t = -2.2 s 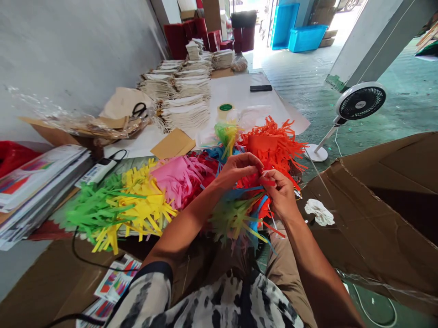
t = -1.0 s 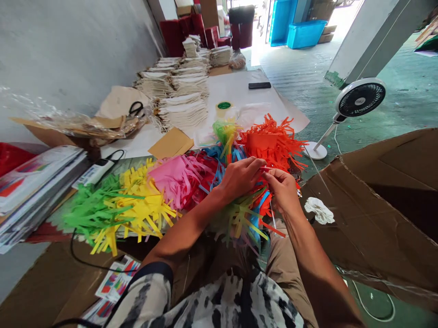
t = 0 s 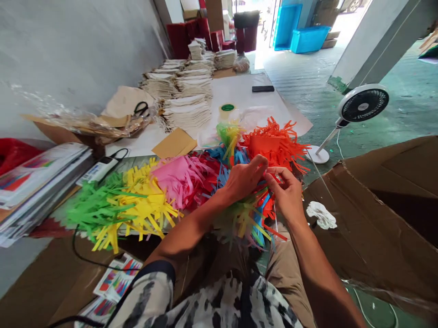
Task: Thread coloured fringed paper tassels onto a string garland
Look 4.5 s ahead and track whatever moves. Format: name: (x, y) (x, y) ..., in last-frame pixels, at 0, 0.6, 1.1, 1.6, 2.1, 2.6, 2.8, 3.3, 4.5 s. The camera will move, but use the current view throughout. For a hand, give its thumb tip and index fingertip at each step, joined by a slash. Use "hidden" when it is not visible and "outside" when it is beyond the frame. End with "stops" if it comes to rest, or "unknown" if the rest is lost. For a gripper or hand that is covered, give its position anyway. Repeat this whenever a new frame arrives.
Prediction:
multicoloured tassel garland on white string: (248, 217) (250, 207) (248, 209) (249, 208) (249, 210) (248, 213) stops
pink paper tassel: hidden hidden (235, 135) (235, 132) (233, 132) (253, 171) stops
yellow paper tassel: (233, 138) (230, 134) (215, 141) (215, 145) (214, 152) stops
left hand: (267, 167)/(266, 167) (235, 148)/(229, 137) (203, 143)/(201, 141) (223, 145)/(231, 144) (223, 121)/(217, 129) (267, 174)/(259, 171) (266, 177)/(260, 170) (263, 175)/(259, 171) (261, 164)/(253, 165)
right hand: (266, 175)/(267, 173) (279, 172)/(279, 176) (277, 172)/(277, 176) (276, 174)/(276, 177) (274, 173)/(273, 176) (269, 169)/(269, 171) (268, 170)/(267, 173) (263, 172)/(264, 174) (257, 170)/(259, 174)

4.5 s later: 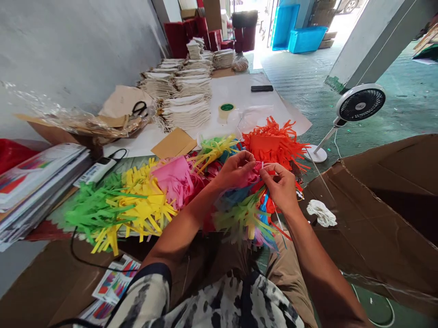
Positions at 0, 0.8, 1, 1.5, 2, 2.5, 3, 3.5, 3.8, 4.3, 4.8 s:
multicoloured tassel garland on white string: (248, 213) (247, 215) (246, 215) (247, 216) (247, 203) (243, 207) (243, 213) (242, 212) (242, 212) (242, 213) (243, 216)
pink paper tassel: (253, 171) (256, 176) (254, 174) (253, 182) (233, 176) (232, 179) (233, 184) (233, 185) (233, 186) (234, 187) hidden
yellow paper tassel: (215, 151) (215, 151) (215, 151) (215, 151) (215, 151) (232, 151) (251, 166) (248, 165) (246, 166) (245, 165) (243, 162)
left hand: (262, 163)/(253, 164) (261, 173)/(256, 174) (261, 169)/(259, 159) (260, 167)/(261, 168) (216, 163)/(215, 165) (213, 157)/(215, 158) (255, 161)/(250, 160) (252, 157)/(247, 158) (247, 159)/(244, 159) (246, 160)/(244, 158) (251, 164)/(247, 162)
right hand: (258, 169)/(260, 173) (259, 175)/(259, 180) (259, 175)/(259, 180) (258, 173)/(259, 170) (271, 166)/(271, 168) (262, 171)/(259, 173) (253, 172)/(253, 175) (251, 175)/(252, 176) (250, 175)/(250, 178) stops

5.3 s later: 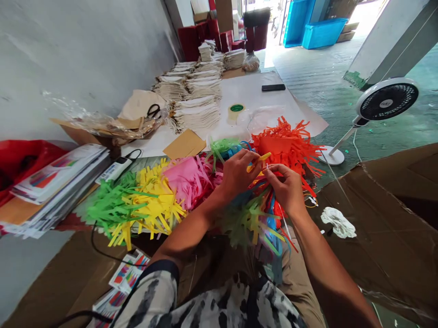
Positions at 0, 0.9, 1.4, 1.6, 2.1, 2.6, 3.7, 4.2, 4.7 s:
multicoloured tassel garland on white string: (253, 217) (254, 219) (255, 219) (254, 220) (251, 208) (252, 210) (248, 215) (249, 219) (248, 219)
pink paper tassel: hidden hidden hidden hidden (236, 185) (235, 187) (230, 195) stops
yellow paper tassel: (259, 164) (262, 176) (264, 177) (259, 177) (249, 175) (249, 175) (252, 176) hidden hidden
green paper tassel: (222, 149) (222, 149) (222, 149) (222, 149) (222, 149) (215, 147) (242, 177) stops
left hand: (260, 161)/(259, 162) (262, 179)/(268, 176) (266, 167)/(266, 169) (267, 168)/(267, 170) (205, 165)/(212, 163) (214, 153)/(216, 152) (251, 156)/(256, 156) (266, 160)/(264, 157) (257, 158)/(257, 153)
right hand: (262, 169)/(263, 173) (265, 174)/(263, 176) (266, 175)/(266, 176) (265, 175)/(266, 174) (272, 171)/(271, 175) (270, 171)/(269, 176) (258, 174)/(262, 178) (247, 181)/(253, 183) (252, 180)/(256, 184)

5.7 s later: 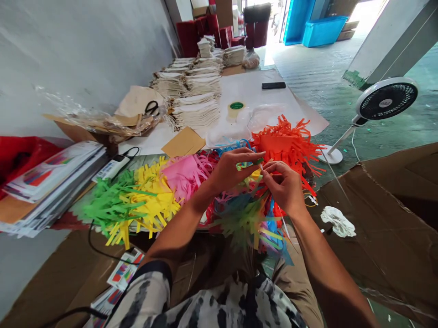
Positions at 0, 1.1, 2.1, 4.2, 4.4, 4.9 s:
multicoloured tassel garland on white string: (250, 217) (250, 215) (272, 244) hidden hidden (215, 304)
left hand: (260, 167)/(270, 155) (262, 166)/(261, 168) (290, 234)/(264, 218) unknown
right hand: (262, 171)/(262, 177) (259, 173)/(262, 178) (268, 187)/(271, 190) unknown

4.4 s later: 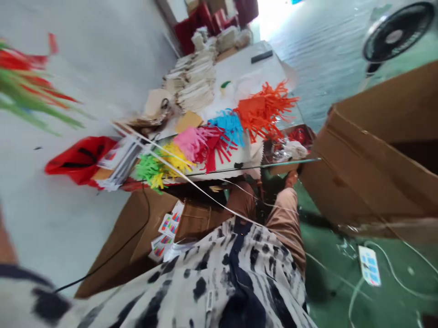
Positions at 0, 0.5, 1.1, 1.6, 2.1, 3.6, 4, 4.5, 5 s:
multicoloured tassel garland on white string: hidden (190, 169) (208, 200) (202, 204) (220, 185) (212, 157) (219, 159) (219, 165) (210, 162)

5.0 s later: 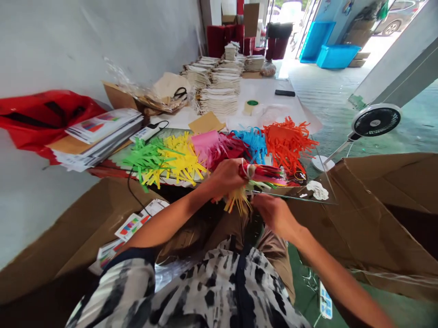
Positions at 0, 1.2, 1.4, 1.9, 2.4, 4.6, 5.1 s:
multicoloured tassel garland on white string: (246, 179) (262, 206) (246, 179) (244, 171) (245, 175) hidden (257, 135)
clear plastic bag: hidden hidden hidden hidden hidden (96, 121) (66, 42)
left hand: (246, 180)/(243, 178) (251, 196)/(254, 193) (240, 177)/(244, 175) (238, 173)/(239, 162) (239, 171)/(240, 166) (96, 133)/(95, 134) (83, 93)/(90, 97)
right hand: (257, 201)/(257, 210) (271, 185)/(270, 194) (251, 205)/(254, 213) (240, 207)/(239, 213) (257, 196)/(260, 208) unknown

